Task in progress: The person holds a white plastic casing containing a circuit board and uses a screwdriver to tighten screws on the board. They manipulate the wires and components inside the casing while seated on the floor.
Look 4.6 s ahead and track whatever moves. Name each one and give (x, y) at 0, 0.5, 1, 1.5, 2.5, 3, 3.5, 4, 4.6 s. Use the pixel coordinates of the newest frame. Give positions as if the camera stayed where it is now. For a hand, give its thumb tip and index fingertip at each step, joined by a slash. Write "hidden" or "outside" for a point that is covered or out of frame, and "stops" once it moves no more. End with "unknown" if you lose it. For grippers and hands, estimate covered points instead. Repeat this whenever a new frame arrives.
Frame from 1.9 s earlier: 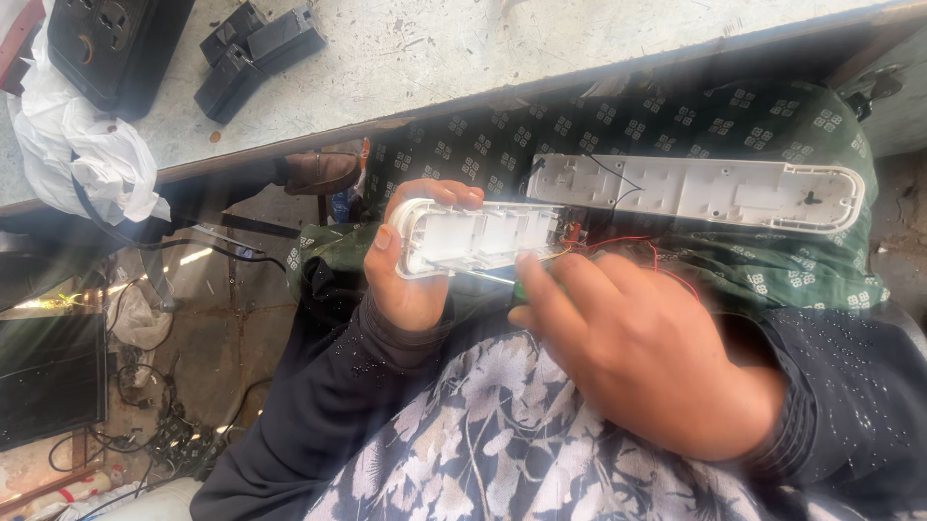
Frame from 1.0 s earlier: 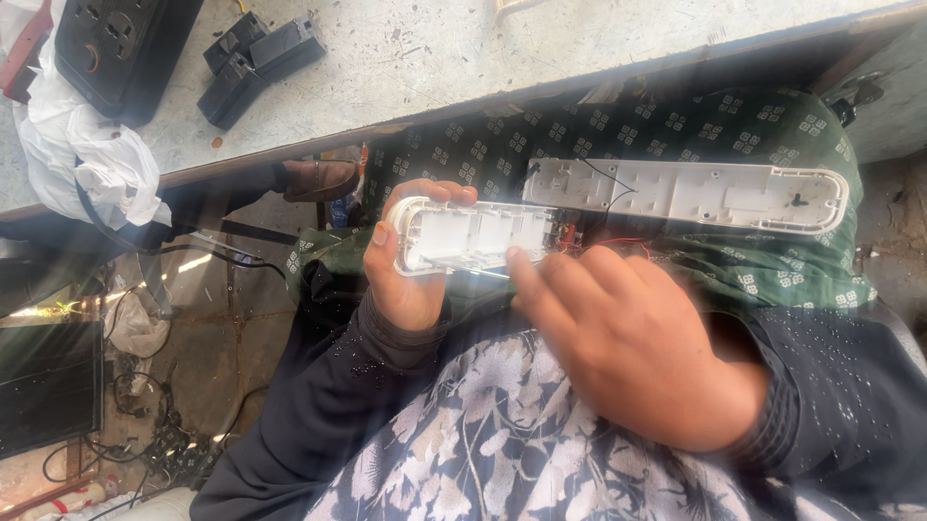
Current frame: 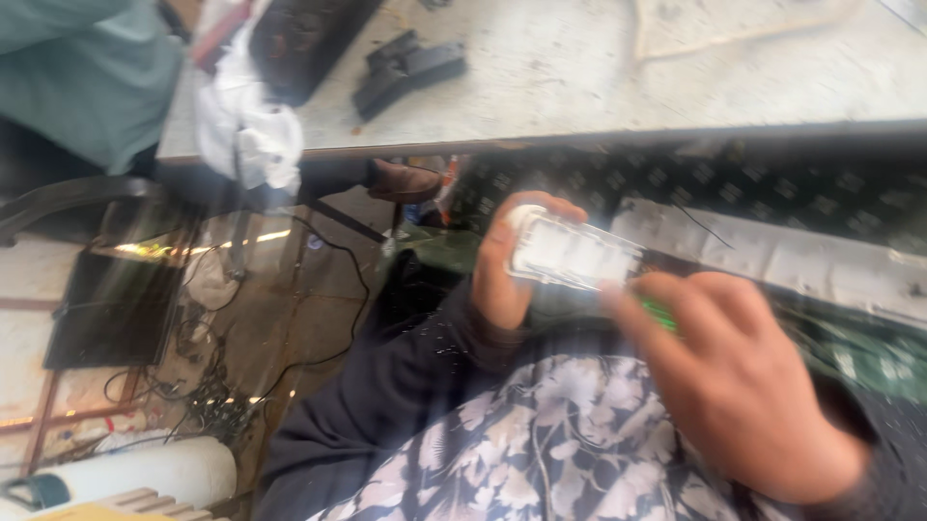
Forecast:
green-handled screwdriver: (647, 307) (613, 296) (610, 290) (618, 300) (595, 294) (610, 324) (582, 261) (583, 260) (556, 284)
left hand: (503, 224)/(556, 206) (509, 223)/(563, 205) (509, 216)/(561, 201) (492, 206)/(545, 192) (495, 207)/(548, 187) (523, 216)/(561, 196) (512, 219)/(548, 199) (508, 211)/(544, 192) (497, 209)/(535, 192)
right hand: (659, 341)/(614, 285) (661, 331)/(633, 291) (656, 328)/(622, 283) (631, 329)/(628, 290) (619, 335)/(606, 279) (618, 351)/(596, 285) (616, 318)/(598, 257) (611, 316)/(594, 251) (604, 351)/(577, 284)

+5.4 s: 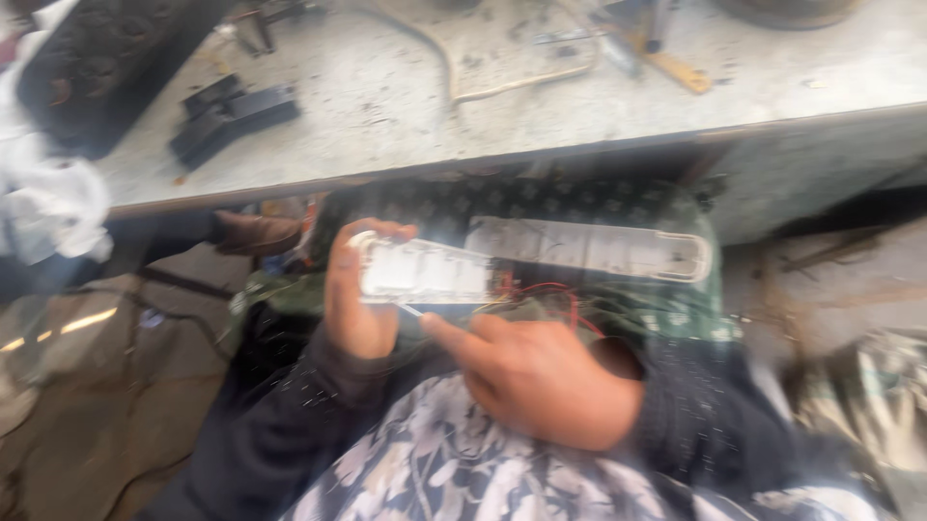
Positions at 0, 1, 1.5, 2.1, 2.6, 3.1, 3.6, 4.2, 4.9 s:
white plastic casing with circuit board: (435, 272) (420, 265) (421, 266) (438, 264) (431, 267) (445, 270) (448, 272) (413, 266) (408, 261)
green-handled screwdriver: (417, 314) (425, 299) (406, 304) (477, 308) (438, 300) (451, 304) (451, 305) (441, 298) (465, 283)
left hand: (344, 252)/(382, 228) (318, 228)/(376, 217) (314, 237)/(374, 220) (381, 277)/(395, 220) (360, 239)/(392, 201) (381, 253)/(411, 213) (386, 258)/(416, 218) (322, 234)/(364, 209) (322, 228)/(361, 202)
right hand: (473, 374)/(431, 318) (472, 360)/(436, 295) (468, 368)/(427, 302) (486, 359)/(457, 289) (486, 345)/(450, 306) (500, 347)/(460, 312) (511, 350)/(468, 308) (486, 322)/(456, 295) (505, 312)/(476, 282)

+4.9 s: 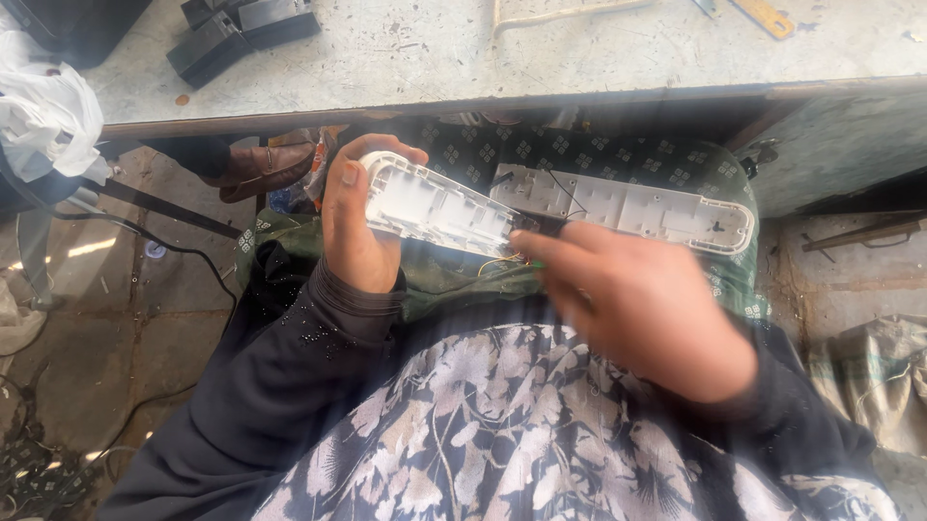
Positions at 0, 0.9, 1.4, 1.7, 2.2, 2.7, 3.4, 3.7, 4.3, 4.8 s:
white plastic casing with circuit board: (442, 211) (461, 212) (433, 185) (341, 151) (321, 159) (348, 167) (354, 207) (326, 169) stops
green-handled screwdriver: (507, 240) hidden hidden (797, 321) (507, 261) (521, 267) (521, 242) (560, 224) (559, 245) (559, 249)
left hand: (351, 166)/(393, 141) (488, 258)/(472, 180) (475, 228)/(450, 150) (323, 172)/(357, 106) (246, 180)/(355, 121) (279, 187)/(376, 123) (410, 254)/(351, 139) (317, 226)/(350, 123) (236, 176)/(352, 126) (212, 159)/(335, 118)
right hand: (549, 275)/(521, 240) outside outside (811, 336)/(767, 308) (553, 284)/(522, 256) (541, 292)/(513, 254) (549, 274)/(531, 238) (573, 258)/(558, 215) (571, 268)/(553, 230) (570, 270)/(552, 234)

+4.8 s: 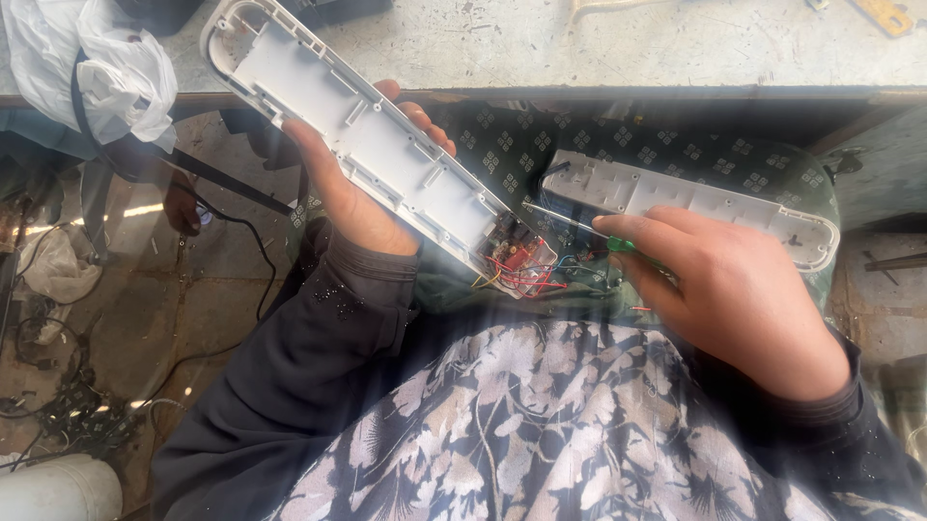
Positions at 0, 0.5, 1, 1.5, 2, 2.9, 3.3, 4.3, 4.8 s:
white plastic casing with circuit board: (374, 145) (372, 146) (369, 134) (283, 128) (291, 116) (342, 174) (351, 118) (292, 121) (319, 169)
green-handled screwdriver: (611, 242) (592, 232) (548, 226) (611, 189) (515, 291) (532, 230) (578, 195) (501, 280) (499, 279)
left hand: (273, 124)/(392, 91) (259, 119)/(380, 88) (348, 145)/(407, 99) (387, 189)/(359, 79) (377, 187)/(365, 97) (419, 213)/(358, 115) (324, 113)/(396, 82) (355, 193)/(383, 101) (417, 245)/(412, 126)
right hand: (621, 265)/(606, 225) (598, 255)/(597, 227) (558, 250)/(561, 234) (596, 231)/(615, 195) (536, 299)/(531, 257) (550, 238)/(545, 212) (581, 233)/(578, 178) (553, 329)/(507, 271) (545, 318)/(502, 272)

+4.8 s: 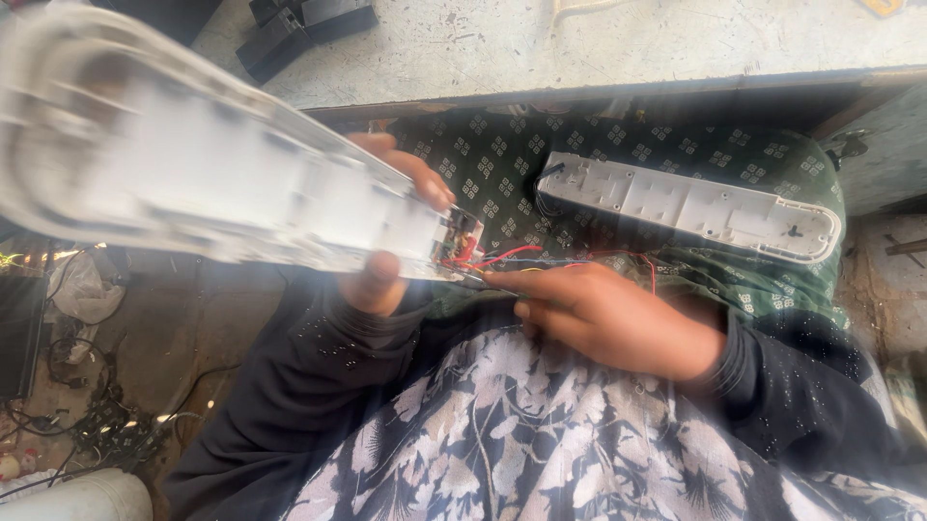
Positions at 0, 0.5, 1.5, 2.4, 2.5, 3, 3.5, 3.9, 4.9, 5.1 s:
white plastic casing with circuit board: (290, 188) (294, 181) (302, 212) (307, 206) (305, 210) (304, 211) (303, 206) (300, 206) (303, 195) (271, 195)
green-handled screwdriver: (485, 281) (475, 274) (541, 272) (511, 273) (512, 275) (517, 279) (516, 277) (519, 275) (522, 268) (515, 263)
left hand: (388, 255)/(383, 139) (392, 255)/(376, 133) (355, 269)/(316, 151) (377, 252)/(339, 146) (382, 254)/(342, 146) (389, 250)/(342, 144) (385, 250)/(339, 141) (386, 250)/(332, 141) (390, 244)/(323, 140) (380, 239)/(342, 131)
right hand: (532, 316)/(488, 273) (530, 317)/(486, 275) (548, 293)/(554, 266) (539, 300)/(535, 283) (526, 300)/(532, 276) (517, 298)/(530, 275) (518, 300)/(524, 268) (516, 296)/(526, 265) (530, 289)/(529, 258) (540, 290)/(524, 254)

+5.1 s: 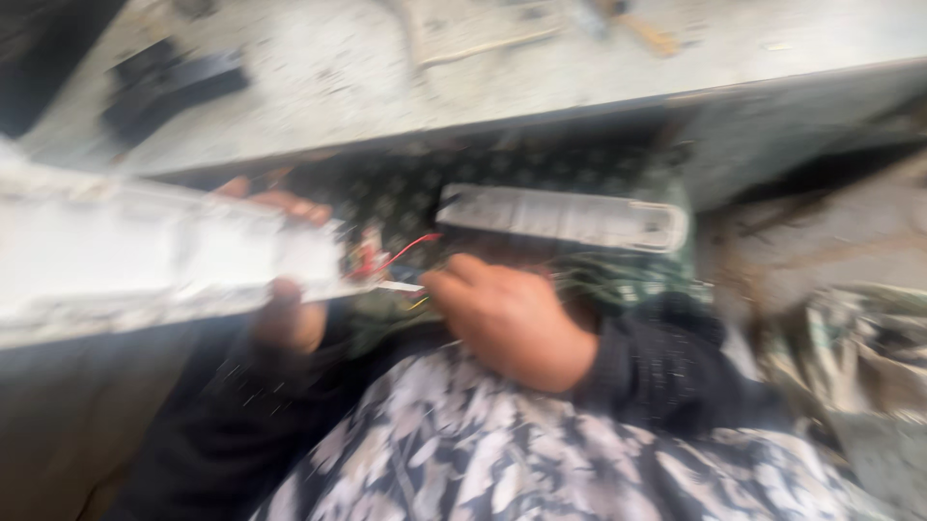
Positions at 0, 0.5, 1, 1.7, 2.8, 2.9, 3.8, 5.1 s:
white plastic casing with circuit board: (167, 253) (184, 248) (202, 260) (195, 261) (190, 251) (192, 253) (273, 297) (296, 313)
green-handled screwdriver: (424, 289) (423, 293) (418, 295) (424, 296) (419, 290) (421, 289) (432, 277) (454, 277)
left hand: (284, 283)/(240, 185) (287, 286)/(245, 181) (299, 303)/(265, 189) (291, 304)/(256, 190) (284, 296)/(257, 182) (290, 295)/(256, 187) (389, 338)/(346, 211) (428, 372)/(383, 237)
right hand: (451, 311)/(431, 280) (438, 311)/(428, 282) (446, 316)/(428, 291) (443, 316)/(431, 291) (452, 303)/(427, 287) (452, 303)/(429, 284) (478, 291)/(433, 268) (479, 301)/(436, 271)

